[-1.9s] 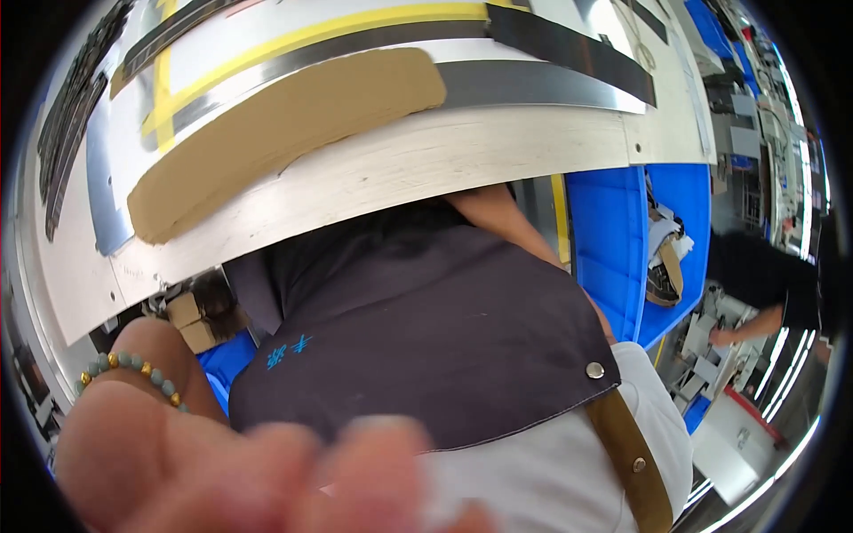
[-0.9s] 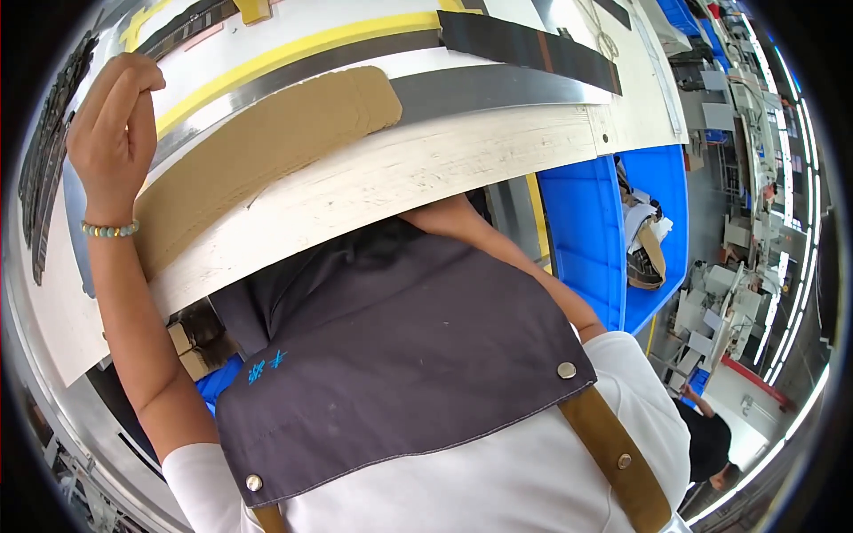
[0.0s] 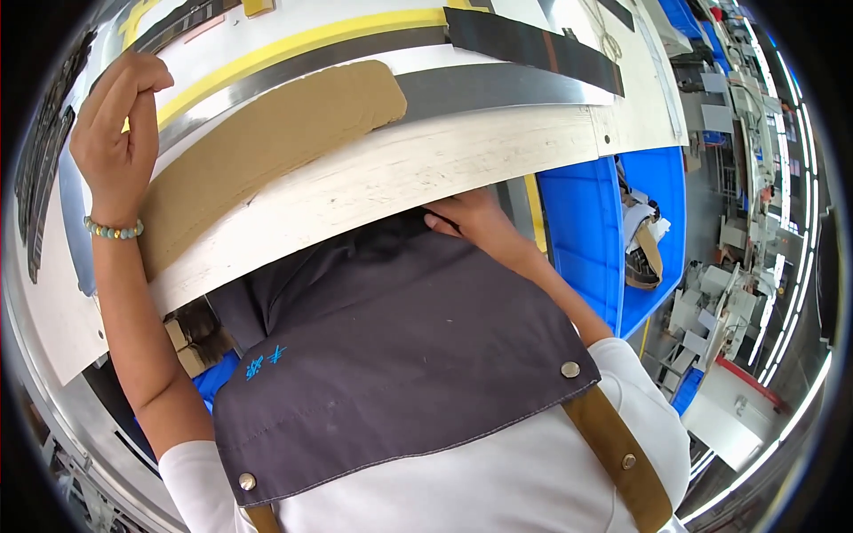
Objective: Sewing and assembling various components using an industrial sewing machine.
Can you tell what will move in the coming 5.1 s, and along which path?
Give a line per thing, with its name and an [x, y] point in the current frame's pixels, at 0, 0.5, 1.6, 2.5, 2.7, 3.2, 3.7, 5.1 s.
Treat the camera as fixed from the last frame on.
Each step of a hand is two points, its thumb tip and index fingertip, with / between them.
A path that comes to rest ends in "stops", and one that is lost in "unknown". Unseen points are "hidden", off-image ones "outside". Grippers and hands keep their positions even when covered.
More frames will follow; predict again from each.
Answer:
dark striped zipper panel with tan end: [168, 32] [168, 32] [168, 32] [168, 32] [168, 32] [168, 32] [144, 34] [151, 28]
left hand: [143, 81]/[157, 81] [144, 79]/[158, 81] [149, 79]/[160, 80] [160, 82]/[175, 80] [204, 165]/[230, 160] [220, 441]/[243, 487] [178, 83]/[198, 41] [218, 103]/[208, 35]
right hand: [432, 221]/[415, 202] [414, 217]/[402, 201] [403, 205]/[402, 176] [410, 203]/[407, 184] [411, 206]/[401, 181] [445, 233]/[414, 208] [477, 84]/[433, 64] [319, 26]/[285, 4]

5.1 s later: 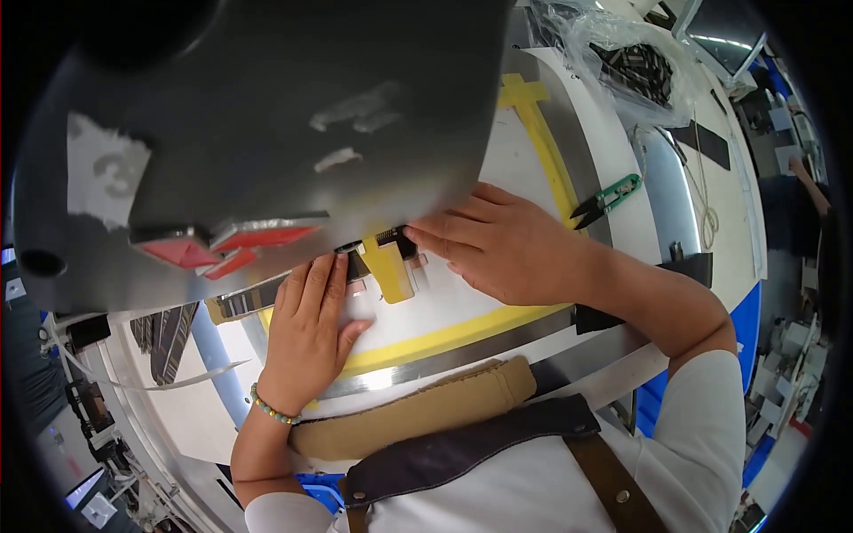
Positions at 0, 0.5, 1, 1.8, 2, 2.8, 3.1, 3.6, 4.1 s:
left hand: [367, 326]/[337, 250] [370, 321]/[339, 250] [364, 321]/[347, 253] [368, 318]/[353, 252] [367, 317]/[353, 251] [369, 319]/[360, 263] [372, 318]/[360, 261] [362, 314]/[352, 259] [367, 313]/[352, 250]
right hand: [455, 266]/[417, 236] [454, 264]/[422, 243] [458, 264]/[425, 238] [450, 266]/[425, 246] [447, 265]/[426, 245] [456, 273]/[424, 259] [454, 263]/[425, 247] [468, 249]/[434, 234] [462, 258]/[428, 242]

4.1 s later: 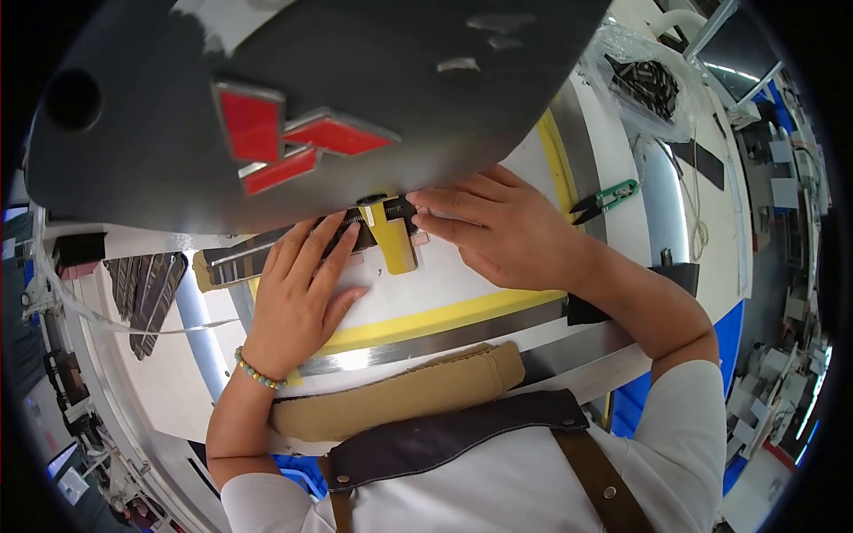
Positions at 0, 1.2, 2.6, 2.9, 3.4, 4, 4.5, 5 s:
dark striped zipper panel with tan end: [277, 248] [291, 230] [287, 242] [287, 242] [287, 242] [271, 243] stops
small black striped fabric tab: hidden hidden [530, 173] [433, 263] [435, 270] [407, 203] stops
left hand: [360, 290]/[352, 224] [358, 284]/[349, 219] [444, 297]/[457, 262] [412, 261]/[419, 251] [410, 260]/[416, 254] [360, 250]/[362, 222] [396, 270]/[393, 205] [395, 273]/[394, 201]
right hand: [460, 243]/[428, 224] [645, 164]/[632, 133] [552, 175]/[543, 164] [450, 258]/[446, 255] [436, 279]/[437, 260] [430, 196]/[426, 197] [441, 218]/[422, 194] [448, 246]/[418, 213]

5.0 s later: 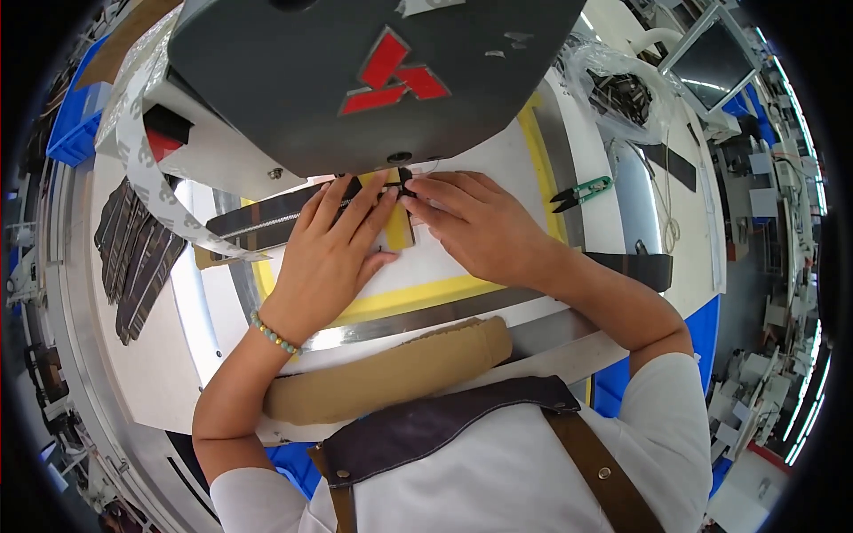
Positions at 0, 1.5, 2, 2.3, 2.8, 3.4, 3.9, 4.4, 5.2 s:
dark striped zipper panel with tan end: [283, 220] [276, 206] [277, 203] [277, 199] [297, 205] stops
long black fabric strip with brown stripe: [622, 270] [622, 270] [622, 270] [622, 270] [622, 270] [622, 270] [620, 289] [523, 229] [549, 206]
small black striped fabric tab: [401, 189] [413, 175] [412, 170] [410, 167] [402, 182] [396, 186] stops
green thread snips: [582, 193] [582, 193] [582, 193] [582, 193] [574, 211] [601, 132] stops
left hand: [389, 257]/[393, 189] [389, 223]/[395, 170] [386, 217]/[391, 166] [386, 216]/[390, 163] [378, 248]/[390, 194] [346, 273]/[366, 226] [447, 291]/[453, 254] [403, 218]/[399, 261] [399, 237]/[400, 231]
right hand: [439, 233]/[413, 200] [455, 181]/[438, 134] [452, 177]/[435, 129] [454, 175]/[435, 131] [559, 189]/[537, 153] [616, 201]/[612, 183] [583, 245]/[580, 230] [550, 189]/[543, 165] [467, 193]/[467, 184]

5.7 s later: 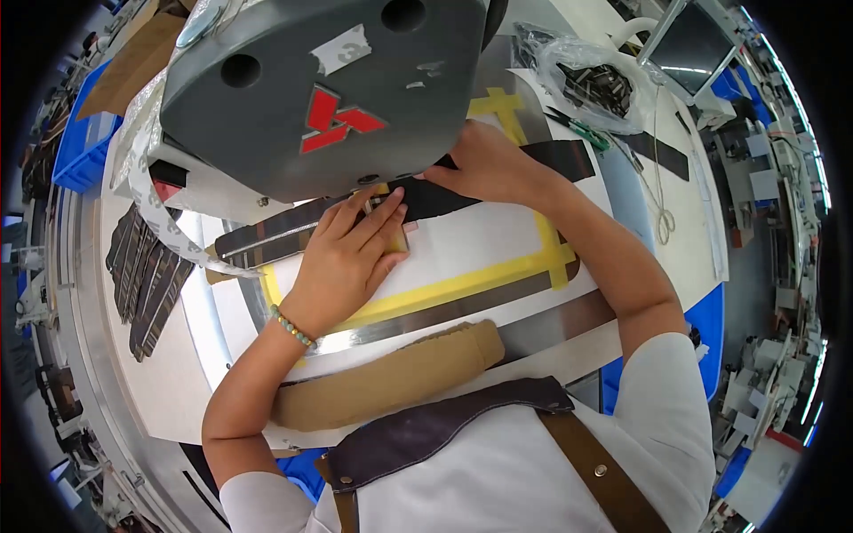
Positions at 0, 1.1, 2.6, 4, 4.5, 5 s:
dark striped zipper panel with tan end: [293, 229] [292, 231] [310, 227] [258, 228] [253, 227] [291, 226]
long black fabric strip with brown stripe: [513, 171] [492, 180] [520, 168] [512, 134] [499, 137] [485, 181]
left hand: [396, 257]/[399, 210] [398, 261]/[399, 213] [405, 315]/[432, 275] [331, 242]/[345, 207] [333, 231]/[343, 196] [348, 250]/[358, 213]
right hand: [425, 171]/[431, 167] [445, 166]/[441, 159] [458, 212]/[416, 211] [436, 176]/[409, 169] [470, 198]/[431, 188] [471, 165]/[456, 134]

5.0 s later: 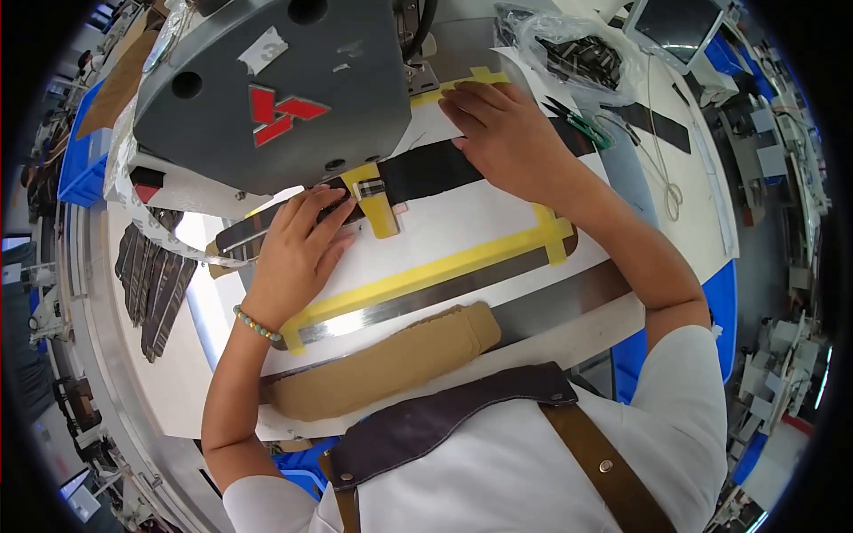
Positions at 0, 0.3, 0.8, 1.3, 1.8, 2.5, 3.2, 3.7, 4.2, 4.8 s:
long black fabric strip with brown stripe: [473, 163] [496, 149] stops
left hand: [341, 240]/[348, 203] [341, 242]/[350, 200] [354, 251]/[360, 201] [362, 225]/[358, 193] [364, 182]/[362, 193] [390, 258]/[382, 195] [387, 251]/[383, 202] [386, 247]/[384, 201] [387, 249]/[358, 176] [377, 257]/[359, 189]
right hand: [458, 148]/[440, 118] [422, 205]/[394, 188] [430, 217]/[403, 201] [429, 212]/[397, 196] [415, 215]/[396, 198] [426, 220]/[398, 202] [426, 212]/[399, 180] [422, 229]/[395, 183] stops

